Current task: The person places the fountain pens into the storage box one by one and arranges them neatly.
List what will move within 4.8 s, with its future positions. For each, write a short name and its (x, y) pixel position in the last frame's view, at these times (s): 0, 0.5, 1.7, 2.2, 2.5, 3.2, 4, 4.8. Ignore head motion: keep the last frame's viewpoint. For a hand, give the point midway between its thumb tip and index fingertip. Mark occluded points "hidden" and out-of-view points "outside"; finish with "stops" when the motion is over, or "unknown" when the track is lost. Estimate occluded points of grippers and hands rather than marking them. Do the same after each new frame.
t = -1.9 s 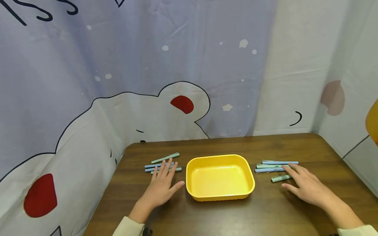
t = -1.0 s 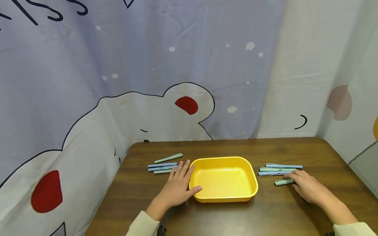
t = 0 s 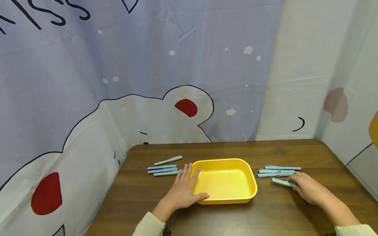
light green fountain pen: (289, 184) (279, 181) (258, 177) (244, 176) (237, 177) (221, 178) (207, 182) (201, 183)
right hand: (285, 184) (277, 183) (251, 174) (238, 174) (231, 174) (216, 177) (202, 182) (199, 187)

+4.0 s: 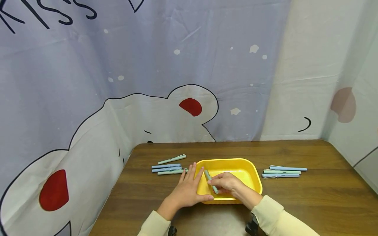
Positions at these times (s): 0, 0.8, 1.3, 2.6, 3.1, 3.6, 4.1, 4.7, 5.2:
right hand: (206, 182) (203, 186) (204, 187) (238, 174) (257, 172) (269, 174) (273, 176) (276, 179) (276, 179)

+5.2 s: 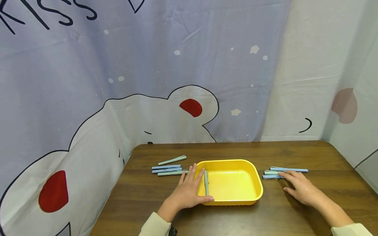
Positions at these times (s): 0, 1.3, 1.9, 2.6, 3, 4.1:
light blue fountain pen: (281, 177) (280, 181) (279, 181) (272, 174) (265, 172) (242, 175)
right hand: (277, 180) (279, 181) (278, 182) (268, 173) (261, 172) (238, 173)

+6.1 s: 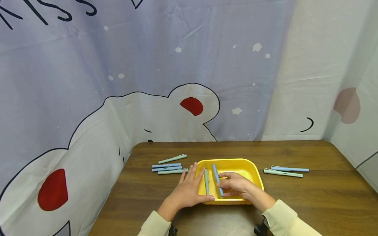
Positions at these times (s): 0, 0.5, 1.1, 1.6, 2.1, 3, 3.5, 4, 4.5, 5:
right hand: (214, 180) (212, 182) (210, 184) (210, 186) (214, 184) (236, 174) (256, 171) (269, 170) (271, 174) (271, 177)

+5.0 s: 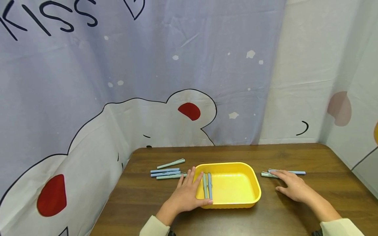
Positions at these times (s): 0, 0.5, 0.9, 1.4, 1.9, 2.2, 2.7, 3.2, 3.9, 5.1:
light green fountain pen: (280, 176) (280, 178) (280, 185) (279, 185) (274, 183) (274, 183) (266, 180) (254, 181) (242, 178) (224, 183)
right hand: (269, 179) (270, 180) (272, 181) (273, 184) (268, 181) (265, 178) (260, 174) (249, 175) (236, 172) (219, 179)

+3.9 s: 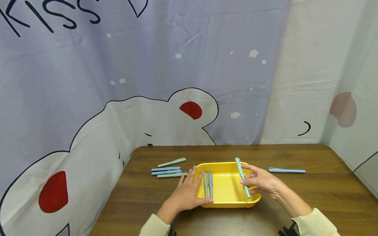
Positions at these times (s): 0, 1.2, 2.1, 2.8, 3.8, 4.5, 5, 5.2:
light green fountain pen: (243, 178) (225, 183) (218, 186) stops
right hand: (237, 172) (220, 179) (214, 183) (212, 184) (217, 185) (237, 174) (254, 171) (261, 171)

